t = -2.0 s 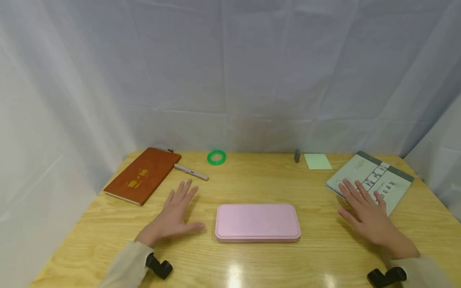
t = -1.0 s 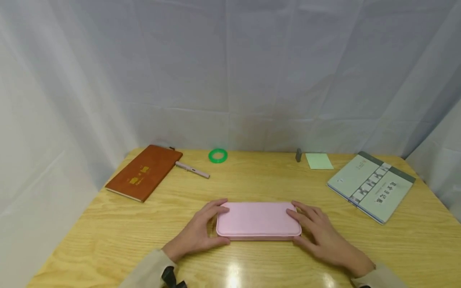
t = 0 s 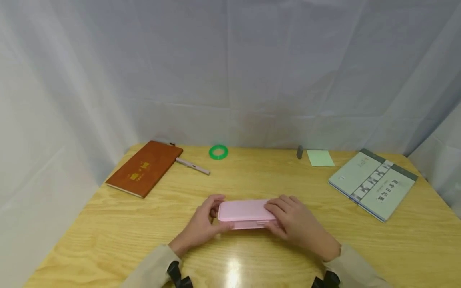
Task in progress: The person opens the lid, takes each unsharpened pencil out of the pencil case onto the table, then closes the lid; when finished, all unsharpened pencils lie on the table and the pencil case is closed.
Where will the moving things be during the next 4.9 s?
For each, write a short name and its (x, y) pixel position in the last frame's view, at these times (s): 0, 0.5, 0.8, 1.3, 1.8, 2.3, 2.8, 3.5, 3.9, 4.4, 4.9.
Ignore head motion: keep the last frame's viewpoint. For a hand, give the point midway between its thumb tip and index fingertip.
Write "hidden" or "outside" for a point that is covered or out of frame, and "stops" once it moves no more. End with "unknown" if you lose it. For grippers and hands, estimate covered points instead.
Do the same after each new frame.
red striped pencil: hidden hidden hidden hidden hidden hidden (259, 211) (345, 221) (339, 218) stops
right hand: (256, 212) (257, 213) (257, 212) (261, 188) (259, 171) (260, 204) (261, 211) (340, 221) (323, 214) (264, 209) (250, 213)

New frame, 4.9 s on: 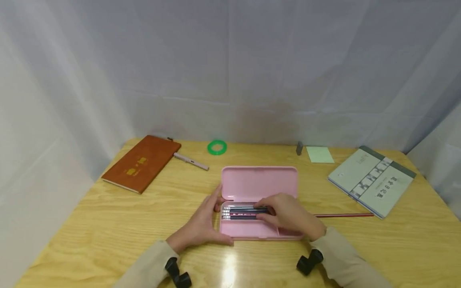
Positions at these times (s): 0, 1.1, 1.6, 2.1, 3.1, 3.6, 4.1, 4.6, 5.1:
pink-red striped pencil: (259, 214) (347, 229) (341, 219) (339, 215) stops
dark blue striped pencil: hidden hidden hidden hidden (261, 212) (316, 211) (343, 222) stops
right hand: (249, 210) (332, 226) (320, 214) (305, 206) (255, 208) (312, 209) (336, 220) (295, 204) (255, 207)

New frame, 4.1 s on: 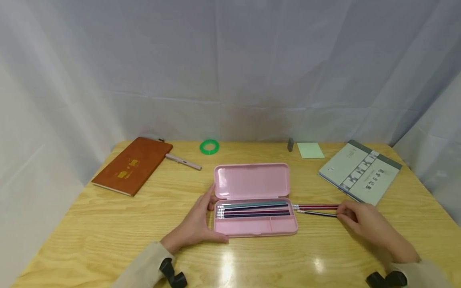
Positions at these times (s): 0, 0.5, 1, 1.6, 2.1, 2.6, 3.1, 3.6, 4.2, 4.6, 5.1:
teal striped pencil: (253, 206) (253, 206) (253, 206) (254, 204) (325, 211) (336, 218) (336, 220) (332, 215) stops
dark navy striped pencil: hidden hidden hidden hidden (253, 209) (253, 209) (253, 209) (253, 209) (253, 208) (257, 204) (324, 214)
right hand: (327, 213) (287, 200) (249, 204) (251, 203) (316, 210) (329, 217) (321, 216) (296, 206) (253, 206) (257, 203) (318, 214)

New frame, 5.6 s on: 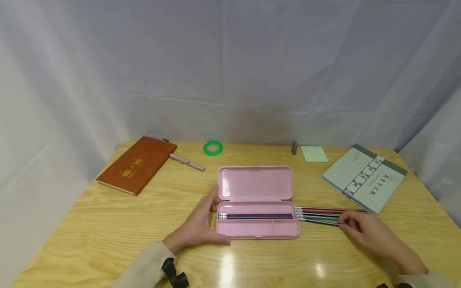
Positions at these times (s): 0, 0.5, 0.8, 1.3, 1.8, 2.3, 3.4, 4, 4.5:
crimson striped pencil: (256, 215) (256, 215) (256, 215) (258, 209) (324, 215) (341, 230) (337, 225) stops
right hand: (328, 221) (285, 208) (262, 209) (255, 208) (319, 215) (336, 228) (250, 212) (246, 215) (252, 211)

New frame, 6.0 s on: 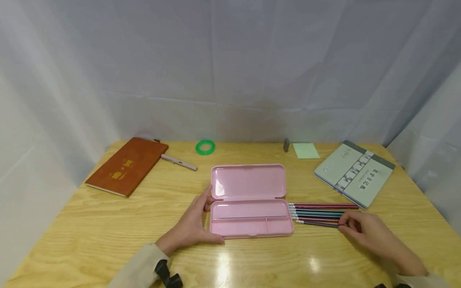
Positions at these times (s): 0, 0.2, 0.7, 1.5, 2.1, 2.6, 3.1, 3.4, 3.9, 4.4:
pink pencil case: (250, 202) (250, 202) (250, 202) (250, 202) (250, 202) (250, 202) (250, 202) (250, 202) (251, 209) (251, 217)
black striped pencil: (250, 218) (250, 218) (250, 218) (253, 217) (303, 213) (344, 236) (331, 226) stops
right hand: (329, 225) (316, 219) (265, 208) (255, 216) (304, 215) (344, 236) (314, 223) (284, 193) (283, 183) (276, 215)

